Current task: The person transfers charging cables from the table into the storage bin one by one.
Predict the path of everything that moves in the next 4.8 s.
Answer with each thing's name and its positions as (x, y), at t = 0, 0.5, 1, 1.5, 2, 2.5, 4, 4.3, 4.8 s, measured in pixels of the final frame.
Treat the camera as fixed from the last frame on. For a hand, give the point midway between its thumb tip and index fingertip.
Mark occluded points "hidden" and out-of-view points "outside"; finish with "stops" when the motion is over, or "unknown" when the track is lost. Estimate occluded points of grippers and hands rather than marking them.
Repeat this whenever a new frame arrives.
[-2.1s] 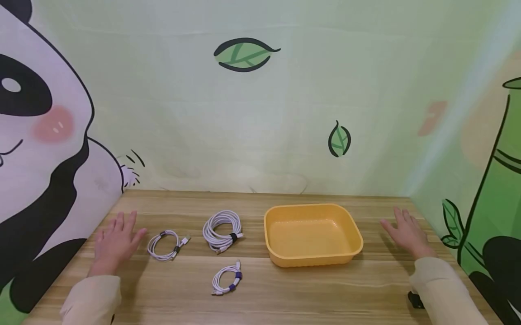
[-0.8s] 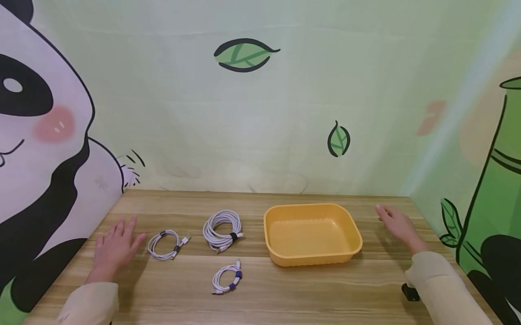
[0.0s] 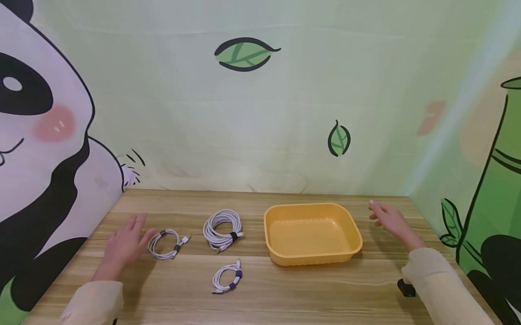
left hand: (156, 216) (160, 215) (162, 215) (163, 216) (164, 217) (163, 218) (185, 216) (188, 216) (195, 216)
right hand: (358, 201) (355, 201) (351, 204) (347, 211) (345, 214) stops

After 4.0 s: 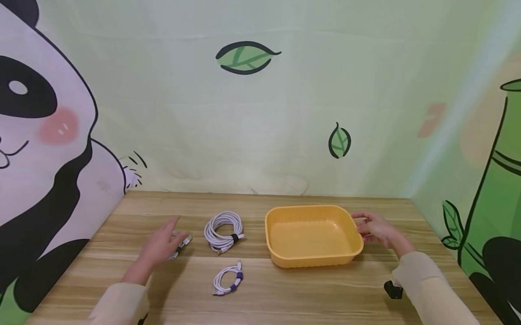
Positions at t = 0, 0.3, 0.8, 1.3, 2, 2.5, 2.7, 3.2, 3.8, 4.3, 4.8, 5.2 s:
left hand: (187, 217) (190, 218) (196, 217) (203, 216) (209, 215) (214, 215) (215, 215) (214, 216) (215, 217) (216, 219) stops

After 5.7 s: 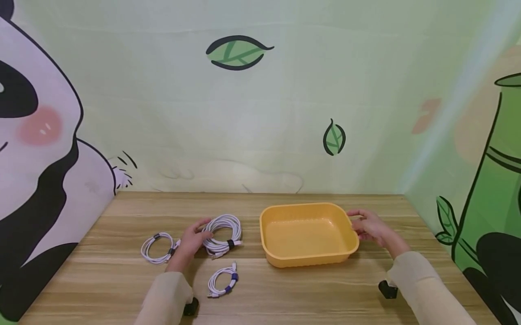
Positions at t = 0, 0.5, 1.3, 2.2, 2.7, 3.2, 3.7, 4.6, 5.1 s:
large coiled white cable with black strap: (222, 235) (223, 236) (222, 232) (229, 226) (235, 219) (244, 217) (256, 217) (277, 220) (285, 223)
left hand: (213, 222) (214, 221) (212, 219) (217, 213) (223, 206) (232, 204) (243, 203) (263, 205) (271, 207)

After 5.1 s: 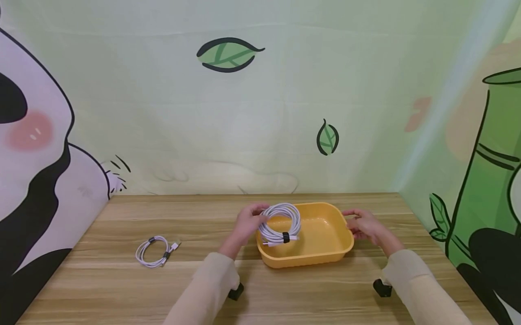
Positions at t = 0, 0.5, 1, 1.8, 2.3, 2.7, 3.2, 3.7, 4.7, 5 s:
large coiled white cable with black strap: (280, 224) (283, 225) (290, 228) (299, 233) (303, 236) (303, 239) stops
left hand: (266, 208) (268, 209) (275, 212) (284, 217) (287, 221) (289, 223) (289, 225) (289, 223) (286, 213) (285, 212)

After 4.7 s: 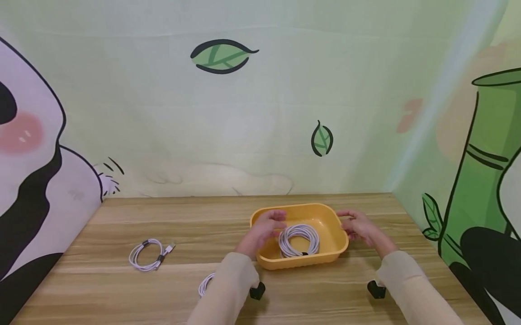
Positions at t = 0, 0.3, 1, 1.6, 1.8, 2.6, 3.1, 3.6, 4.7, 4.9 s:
left hand: (281, 214) (281, 213) (271, 210) (257, 212) (253, 214) (240, 227) (236, 234) (230, 239) (221, 254) (220, 255)

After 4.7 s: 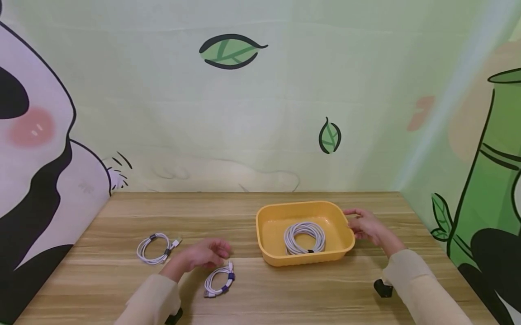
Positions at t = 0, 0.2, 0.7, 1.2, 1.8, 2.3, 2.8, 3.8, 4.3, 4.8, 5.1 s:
left hand: (227, 250) (226, 251) (225, 252) (220, 256) stops

